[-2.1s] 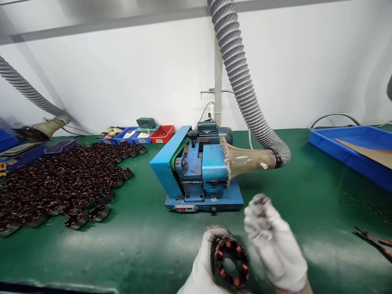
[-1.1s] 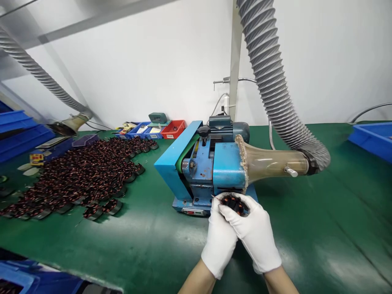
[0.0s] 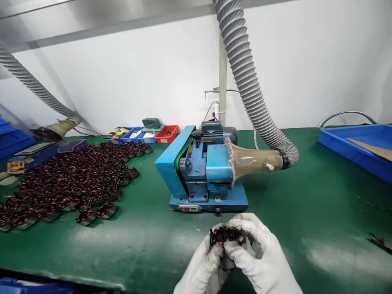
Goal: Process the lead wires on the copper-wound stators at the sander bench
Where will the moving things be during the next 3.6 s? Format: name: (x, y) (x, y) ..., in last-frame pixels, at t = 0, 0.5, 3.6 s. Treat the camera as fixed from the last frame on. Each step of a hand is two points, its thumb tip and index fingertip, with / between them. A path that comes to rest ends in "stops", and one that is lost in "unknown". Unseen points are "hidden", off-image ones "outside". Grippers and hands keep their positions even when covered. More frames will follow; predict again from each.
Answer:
copper-wound stator ring: (227, 238) (232, 256) hidden
left hand: (216, 248)/(225, 227) (236, 249)/(236, 236) unknown
right hand: (231, 243)/(228, 232) (273, 219)/(259, 210) (244, 169)/(246, 168)

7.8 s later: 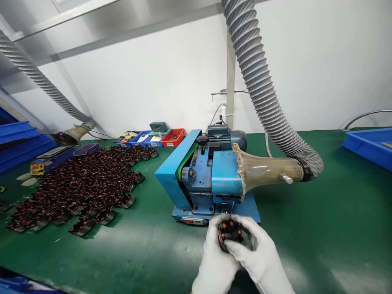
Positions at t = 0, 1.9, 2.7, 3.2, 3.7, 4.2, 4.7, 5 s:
copper-wound stator ring: (230, 234) hidden (228, 220) (229, 213) (169, 247) (109, 231) stops
right hand: (227, 236)/(228, 218) (274, 249)/(258, 236) (227, 214)/(227, 203) (229, 211)/(227, 204) (212, 264)/(213, 247) (189, 226)/(195, 223) (190, 227)/(195, 222) (168, 293)/(174, 253)

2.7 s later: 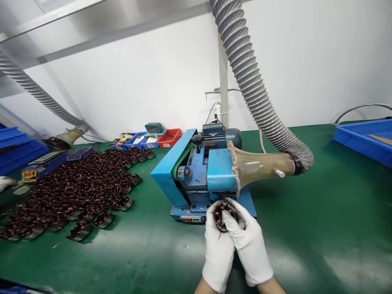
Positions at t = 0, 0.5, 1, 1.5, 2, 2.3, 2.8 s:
copper-wound stator ring: (225, 216) (226, 210) (168, 247) (107, 235) (107, 235) (107, 235) (123, 207)
left hand: (230, 217)/(220, 206) (234, 215)/(224, 202) (148, 242)/(178, 242) (115, 253)/(99, 250) (108, 253)/(91, 256) (93, 249)/(73, 253) (93, 228)/(51, 243)
right hand: (223, 211)/(224, 200) (225, 207)/(223, 201) (211, 260)/(211, 244) (187, 225)/(193, 222) (188, 226)/(193, 221) (169, 291)/(173, 253) (113, 221)/(134, 193)

